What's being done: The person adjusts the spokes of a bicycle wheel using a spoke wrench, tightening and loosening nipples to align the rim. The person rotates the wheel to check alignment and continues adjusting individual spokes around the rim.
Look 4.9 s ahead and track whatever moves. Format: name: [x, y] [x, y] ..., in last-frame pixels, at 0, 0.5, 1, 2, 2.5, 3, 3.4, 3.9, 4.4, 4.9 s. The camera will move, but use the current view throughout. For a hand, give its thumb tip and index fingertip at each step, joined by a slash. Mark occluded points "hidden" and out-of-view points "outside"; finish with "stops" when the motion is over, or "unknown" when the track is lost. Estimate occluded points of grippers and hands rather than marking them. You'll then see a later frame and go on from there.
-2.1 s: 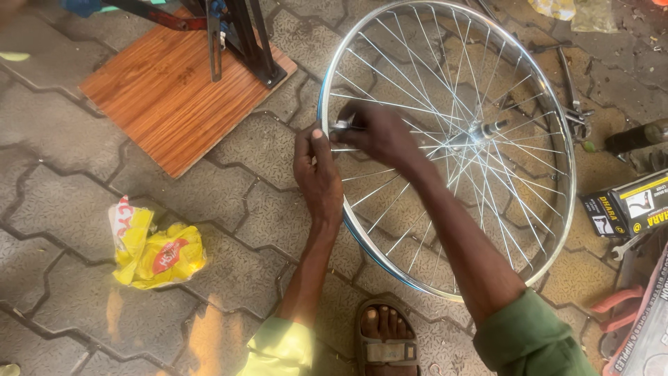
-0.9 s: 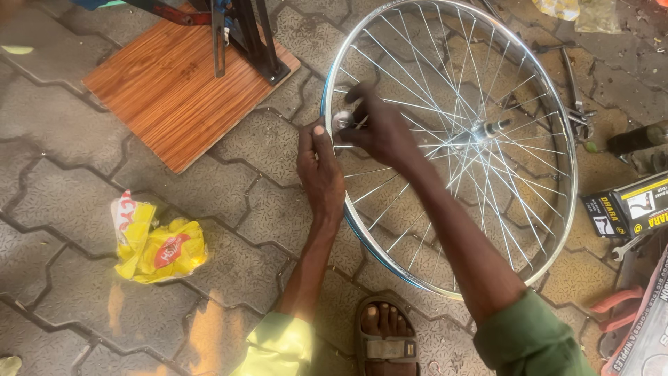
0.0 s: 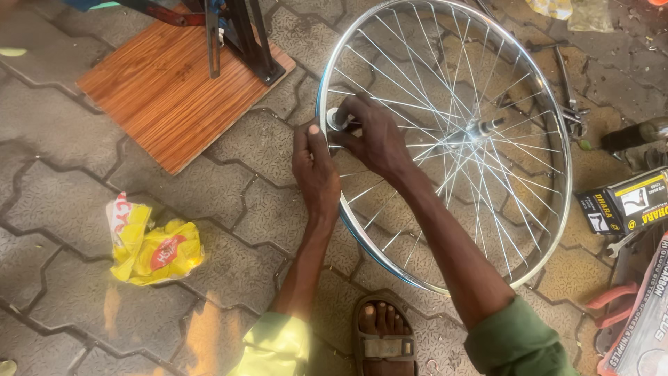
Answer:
left hand: [315, 130]/[329, 126] [314, 134]/[320, 114] [319, 130]/[324, 117] stops
right hand: [330, 134]/[340, 125] [346, 131]/[341, 115] [342, 130]/[346, 119] [340, 128]/[348, 116] [343, 129]/[352, 127] [339, 139]/[349, 131] [339, 135]/[349, 127] [338, 139]/[346, 122] [339, 131]/[347, 126] [334, 137]/[344, 125]

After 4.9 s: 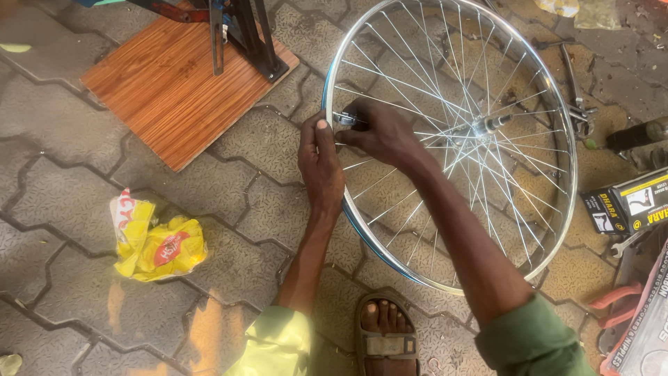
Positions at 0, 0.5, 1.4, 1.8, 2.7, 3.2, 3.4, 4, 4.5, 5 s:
round metal spoke wrench: [345, 120] [343, 115] [350, 113] [362, 118] hidden hidden hidden hidden [462, 206] [416, 183]
left hand: [321, 124]/[332, 115] [321, 122]/[333, 116] [325, 139]/[326, 121] [324, 123]/[328, 123] [321, 123]/[325, 117] [319, 119]/[322, 115] [326, 118]/[328, 110] [321, 113]/[321, 112] [320, 111]/[321, 106] [323, 114]/[324, 105]
right hand: [338, 134]/[347, 123] [342, 121]/[349, 117] [349, 95]/[354, 107] [357, 130]/[369, 120] [638, 298]/[627, 282] [649, 300]/[641, 281] [663, 316]/[655, 295] [667, 289]/[662, 254] [467, 198]/[455, 163] [414, 197]/[412, 172]

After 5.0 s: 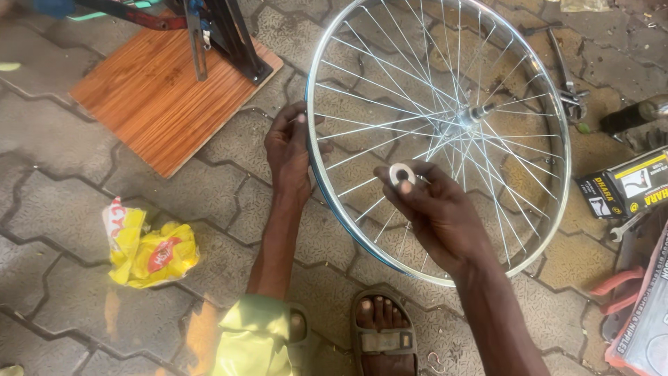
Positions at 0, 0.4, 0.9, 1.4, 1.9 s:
round metal spoke wrench: [402, 175] [397, 174] [391, 182] stops
right hand: [400, 190]/[397, 166] [389, 194]/[395, 163] [384, 199]/[386, 174] stops

